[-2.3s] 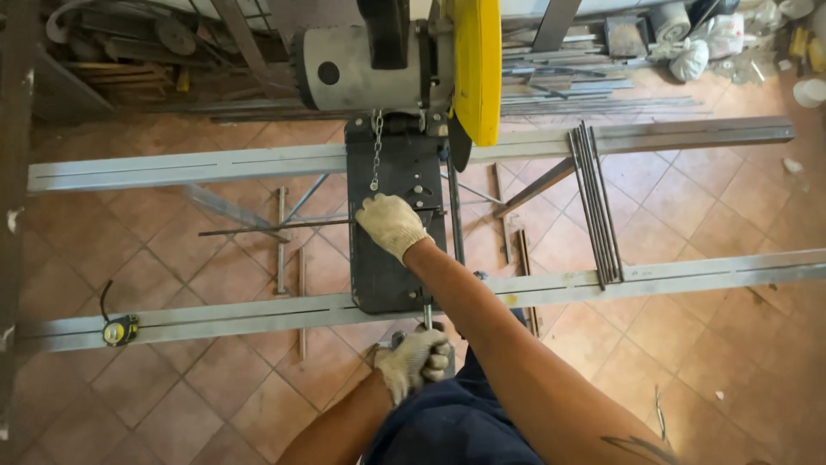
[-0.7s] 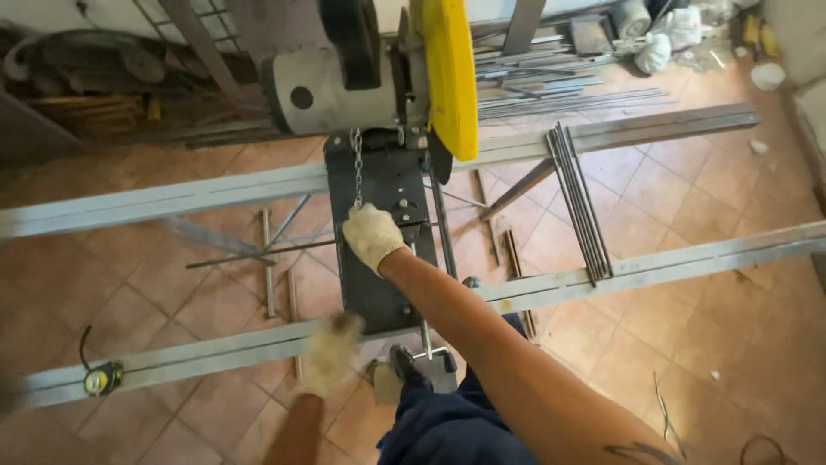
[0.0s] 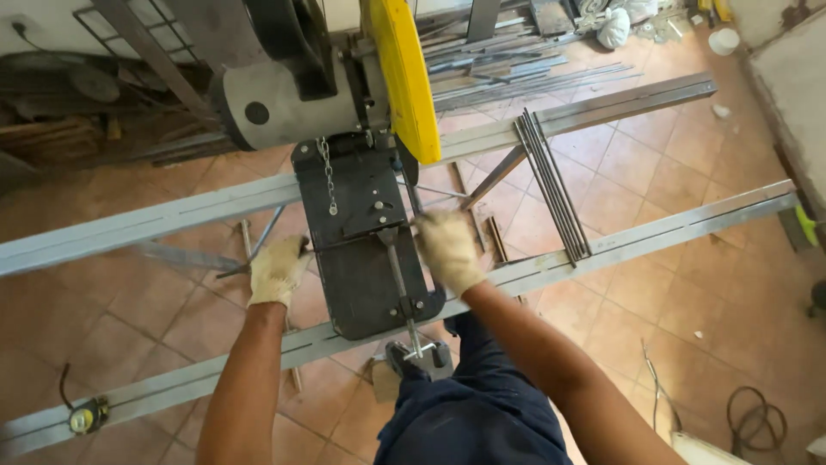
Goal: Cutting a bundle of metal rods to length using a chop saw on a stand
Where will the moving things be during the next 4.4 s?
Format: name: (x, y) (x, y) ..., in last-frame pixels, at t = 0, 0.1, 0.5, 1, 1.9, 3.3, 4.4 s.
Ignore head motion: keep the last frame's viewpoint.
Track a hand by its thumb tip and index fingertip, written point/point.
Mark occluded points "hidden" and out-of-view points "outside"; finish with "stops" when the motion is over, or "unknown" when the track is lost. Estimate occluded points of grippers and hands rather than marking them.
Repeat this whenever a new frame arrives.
long thin metal rod: (323, 247) (330, 249) (378, 232) (400, 225) (409, 221) (427, 217) (450, 209)
short metal rod: hidden hidden hidden hidden (571, 148) (491, 195) (481, 200)
left hand: (303, 256)/(295, 255) (318, 256)/(306, 249) (342, 250)/(335, 242) (346, 246)/(337, 241) (347, 243)/(337, 237) (345, 242)/(338, 239) (436, 245)/(441, 222)
right hand: (417, 234)/(412, 223) (424, 222)/(423, 214) (484, 204)/(482, 204) (511, 259)/(518, 247) (588, 178)/(588, 175) (501, 194)/(499, 194) (482, 201)/(482, 201)

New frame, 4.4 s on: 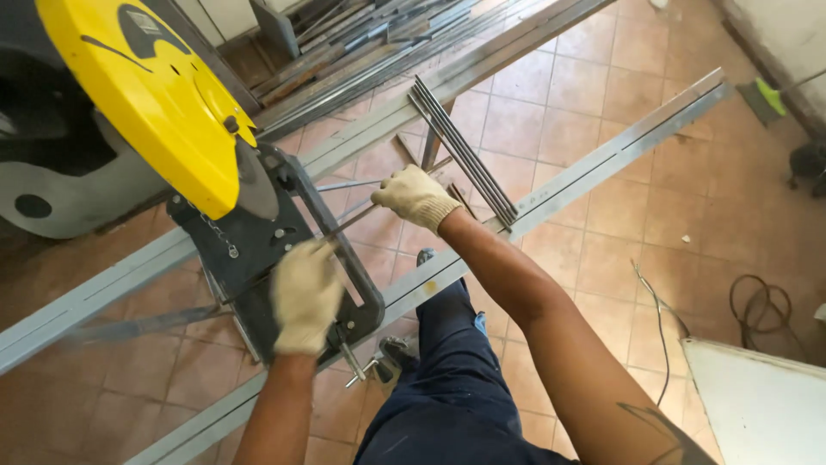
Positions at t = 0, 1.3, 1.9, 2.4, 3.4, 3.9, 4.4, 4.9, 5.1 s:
long thin metal rod: (346, 222) (367, 210) (366, 210) (368, 209) (356, 219) (361, 216) (366, 212) stops
short metal rod: (382, 200) (408, 188) (408, 187) (409, 186) (390, 197) (398, 195) (405, 187) stops
left hand: (338, 267)/(335, 242) (373, 213)/(373, 214) (374, 214)/(375, 215) (375, 214)/(376, 214) (373, 211)/(372, 206) (374, 207)/(376, 208) (385, 197)/(385, 199) (379, 204)/(383, 206) (381, 208)/(388, 213)
right hand: (384, 201)/(383, 201) (444, 161)/(438, 161) (444, 160)/(436, 161) (444, 159)/(436, 160) (381, 206)/(378, 199) (393, 198)/(391, 195) (397, 194)/(397, 192) (404, 192)/(405, 190) (407, 193)/(400, 181)

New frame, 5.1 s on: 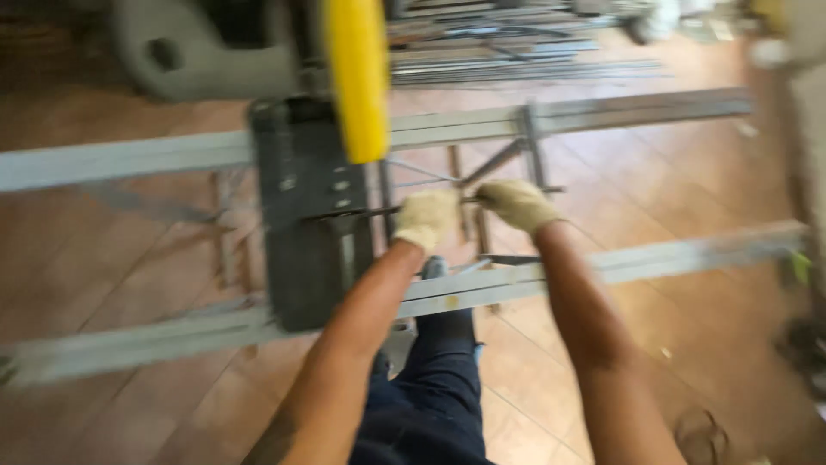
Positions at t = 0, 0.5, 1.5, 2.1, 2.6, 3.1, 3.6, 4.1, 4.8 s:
long thin metal rod: (435, 204) (439, 203) (436, 202) (445, 200) (452, 201) (466, 202) stops
chop saw head with yellow guard: (303, 54) (303, 54) (303, 54) (303, 54) (305, 128) (331, 167) (328, 166) (328, 169) (329, 173)
left hand: (448, 207)/(451, 215) (456, 199)/(453, 202) (485, 243)/(468, 214) unknown
right hand: (478, 204)/(474, 189) (468, 203)/(475, 196) (469, 199)/(466, 192) (473, 197)/(473, 192) (471, 203)/(474, 200) stops

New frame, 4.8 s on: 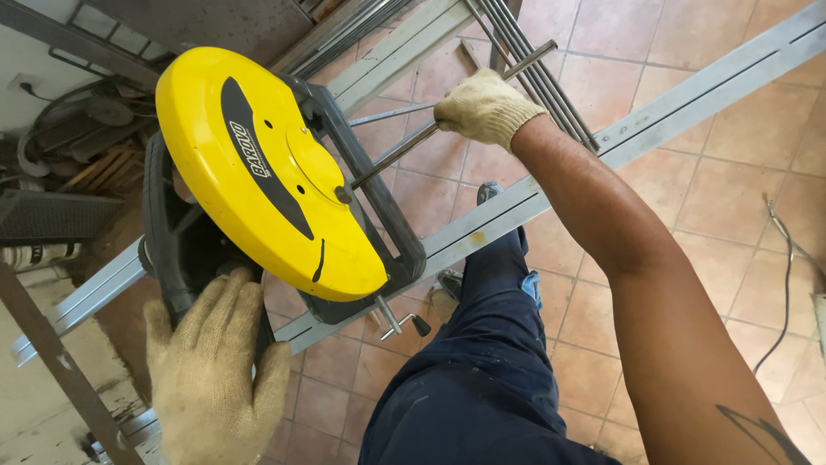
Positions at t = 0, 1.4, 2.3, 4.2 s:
long thin metal rod: (434, 128) (434, 129) (435, 126) (376, 176)
chop saw head with yellow guard: (245, 186) (248, 187) (262, 187) (258, 193)
left hand: (284, 346)/(252, 287) (288, 346)/(256, 288) (306, 342)/(282, 286) (269, 356)/(250, 311)
right hand: (442, 126)/(450, 122) (443, 127)/(451, 124) (446, 125)/(452, 120) (506, 212)/(510, 209)

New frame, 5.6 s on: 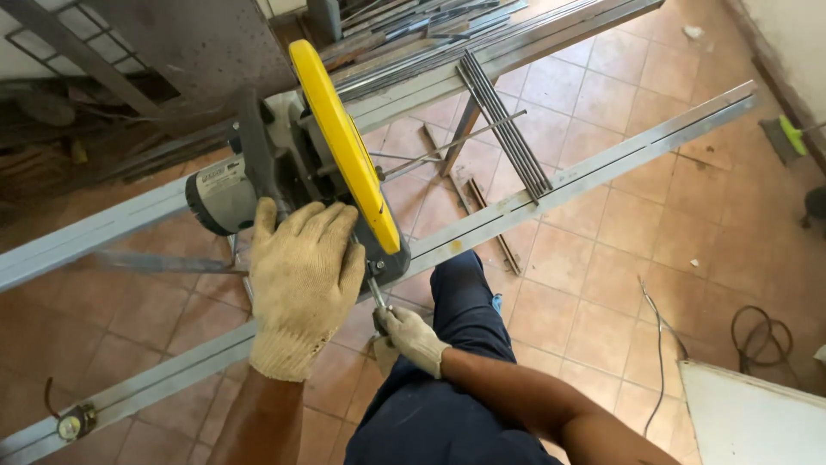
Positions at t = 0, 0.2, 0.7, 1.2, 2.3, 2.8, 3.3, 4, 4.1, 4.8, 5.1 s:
chop saw head with yellow guard: (310, 165) (311, 162) (310, 156) (300, 163) (271, 183) (253, 158) (256, 149) (244, 152) (247, 154) (269, 143) (271, 159)
left hand: (360, 237)/(357, 212) (361, 235)/(357, 208) (371, 237)/(359, 204) (367, 237)/(354, 207) (307, 261)/(303, 237) (247, 175)/(183, 120) (250, 165)/(162, 115) (254, 163)/(227, 109) (250, 171)/(259, 146) (330, 165)/(321, 187) (337, 178)/(327, 195)
right hand: (377, 315)/(379, 326) (382, 308)/(375, 317) (365, 308)/(382, 296) (372, 314)/(390, 311) (366, 226)/(365, 198) (229, 143)/(200, 124) (227, 136)/(204, 121) (239, 135)/(213, 125) (268, 126)/(230, 76) (333, 182)/(319, 115) (387, 136)/(374, 110)

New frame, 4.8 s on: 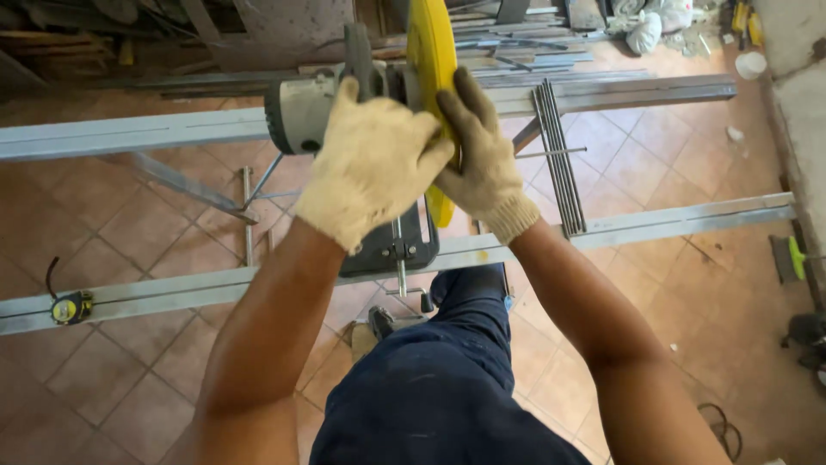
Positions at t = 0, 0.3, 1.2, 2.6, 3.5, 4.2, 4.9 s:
long thin metal rod: (519, 156) (519, 156) (516, 159) (499, 163) stops
chop saw head with yellow guard: (394, 103) (395, 117) (418, 126) (400, 139) stops
left hand: (450, 139)/(425, 157) (450, 153)/(427, 166) (434, 188)/(427, 188) (409, 205)/(400, 183) (420, 209)/(397, 222) (425, 210)/(393, 233) (422, 212)/(393, 237)
right hand: (426, 158)/(444, 93) (483, 133)/(478, 106) (462, 172)/(478, 176) (466, 168)/(472, 173) stops

